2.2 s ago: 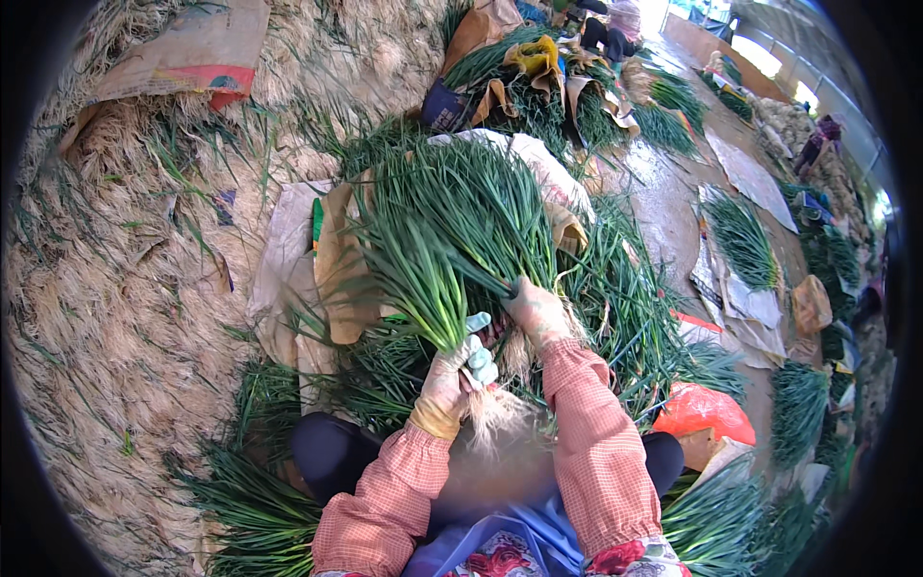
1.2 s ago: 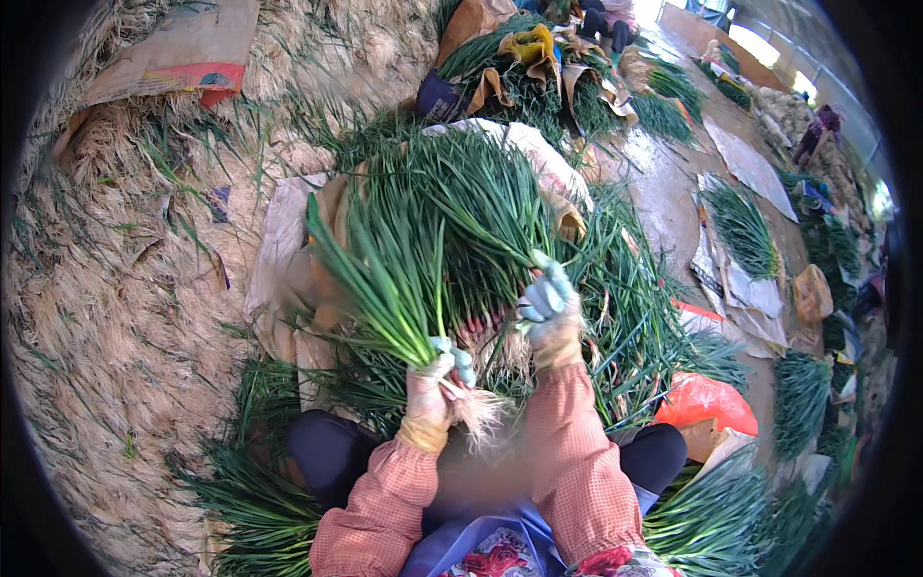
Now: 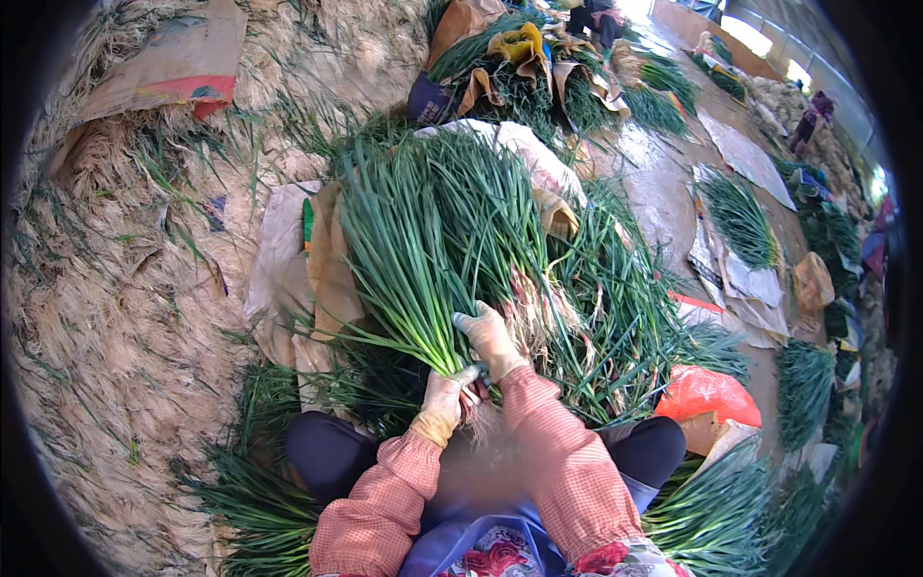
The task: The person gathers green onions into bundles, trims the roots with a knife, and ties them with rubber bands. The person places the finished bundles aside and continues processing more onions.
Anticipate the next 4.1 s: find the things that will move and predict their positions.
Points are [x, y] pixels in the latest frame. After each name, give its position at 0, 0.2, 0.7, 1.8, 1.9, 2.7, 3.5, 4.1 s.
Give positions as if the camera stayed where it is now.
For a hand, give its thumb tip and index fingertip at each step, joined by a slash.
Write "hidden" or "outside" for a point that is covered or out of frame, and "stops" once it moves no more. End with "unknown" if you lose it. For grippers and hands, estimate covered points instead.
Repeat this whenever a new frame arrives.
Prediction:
bunch of green onions: [423, 314] [403, 313] [414, 331] [417, 279] [419, 276] [435, 316] [437, 327] [448, 281]
left hand: [467, 369]/[468, 365] [456, 356]/[461, 357] [455, 374]/[467, 374] [469, 324]/[470, 312] [473, 322]/[471, 310] [484, 373]/[487, 366] [486, 384]/[486, 372] [499, 334]/[502, 312]
right hand: [452, 314]/[455, 309] [480, 309]/[472, 302] [460, 337]/[455, 339] [514, 302]/[521, 298] [518, 299]/[524, 296] [483, 346]/[483, 329] [481, 362]/[486, 356] [525, 295]/[535, 289]

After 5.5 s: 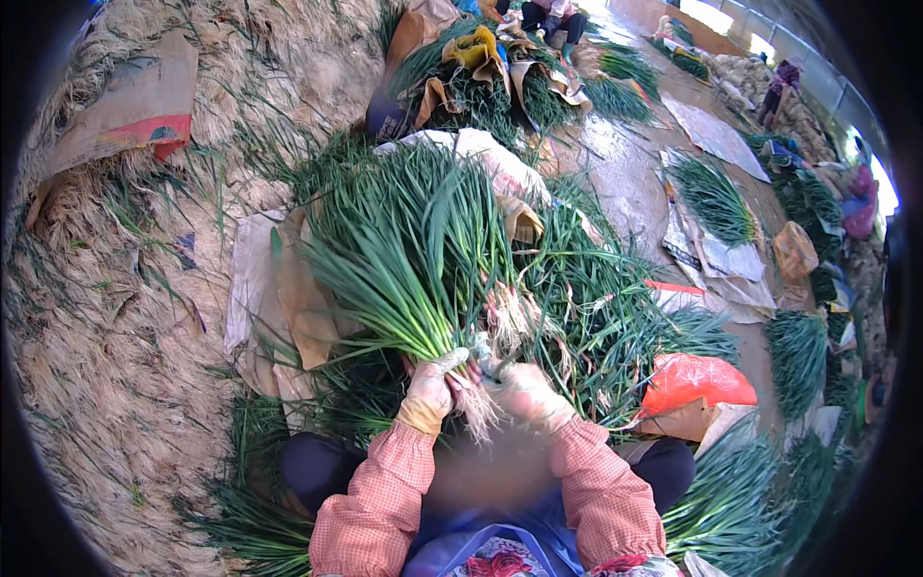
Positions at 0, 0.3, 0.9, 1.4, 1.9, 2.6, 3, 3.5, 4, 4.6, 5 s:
bunch of green onions: [414, 314] [408, 321] [386, 332] [403, 311] [415, 327] [414, 340] [404, 333] [404, 334] [426, 333] [426, 341] [425, 344]
left hand: [460, 351]/[467, 348] [466, 369]/[456, 344] [436, 376]/[435, 356] [456, 349]/[460, 339] [461, 375]/[466, 361] [472, 382]/[473, 372] [453, 370]/[460, 372] [441, 388]/[450, 373] [471, 383]/[479, 378] [459, 393]/[472, 395] [453, 399]/[466, 405]
right hand: [484, 378]/[483, 360] [445, 330]/[453, 313] [563, 254]/[542, 244] [504, 321]/[509, 310] [463, 330]/[459, 328] [462, 340]/[471, 327] [463, 327]/[455, 327] [486, 335]/[494, 325] [496, 340]/[489, 342] [471, 365]/[465, 363] [473, 374]/[471, 387]

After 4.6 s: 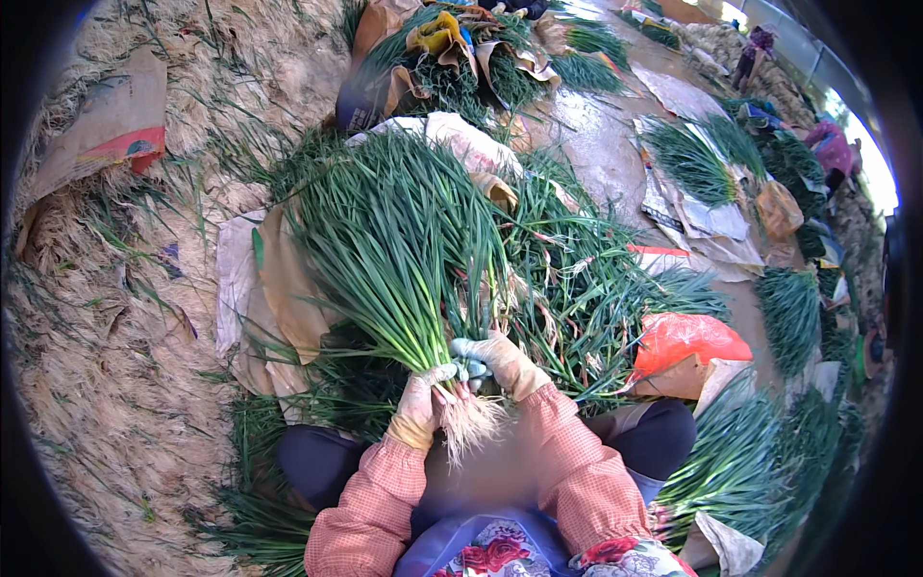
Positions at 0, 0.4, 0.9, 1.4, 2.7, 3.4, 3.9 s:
bunch of green onions: [408, 320] [407, 323] [405, 314] [400, 319] [293, 295] [402, 311] [414, 308]
left hand: [446, 368]/[459, 369] [441, 375]/[455, 380] [445, 365]/[462, 348] [441, 365]/[457, 359] [309, 358]/[315, 286] [436, 355]/[453, 348] [462, 369]/[462, 355]
right hand: [455, 340]/[449, 339] [458, 348]/[457, 361] [486, 299]/[492, 298] [465, 321]/[455, 327] [482, 247]/[478, 239] [489, 362]/[490, 361] [457, 338]/[463, 328]

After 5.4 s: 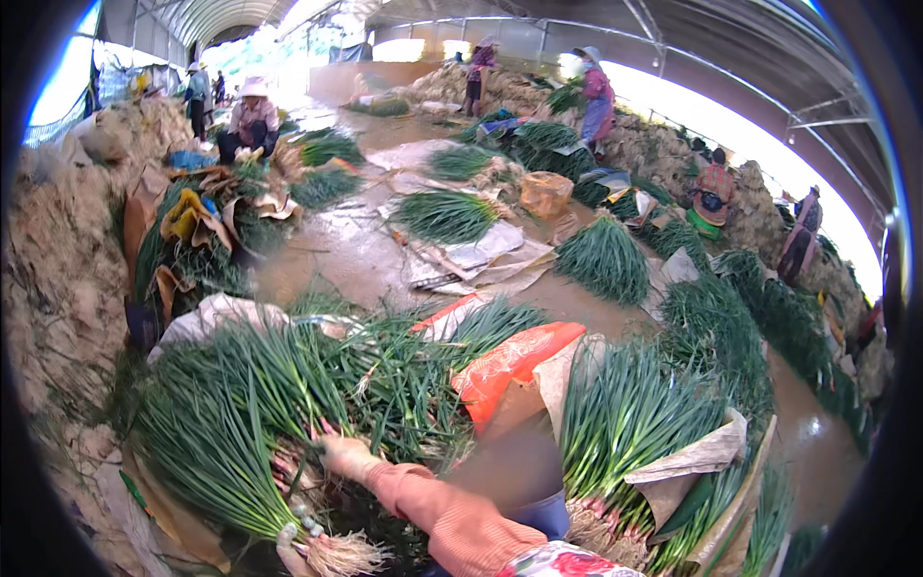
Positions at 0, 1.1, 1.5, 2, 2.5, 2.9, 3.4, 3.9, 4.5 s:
bunch of green onions: [238, 488] [259, 492] [259, 496] [260, 489] [263, 482] [261, 491] [264, 494] [260, 489] [263, 481]
left hand: [284, 524]/[298, 522] [311, 511]/[317, 507] [307, 521]/[319, 517] [303, 510]/[312, 503] [313, 503]/[321, 492] [305, 516]/[318, 505] [321, 509]/[330, 508] [314, 514]/[319, 501] [315, 498]/[322, 488]
right hand: [321, 456]/[316, 433] [315, 479]/[312, 473] [301, 485]/[302, 485] [373, 396]/[343, 397] [329, 493]/[328, 492] [290, 487]/[298, 492] [297, 473]/[300, 465] [314, 373]/[311, 376] [334, 474]/[342, 466]

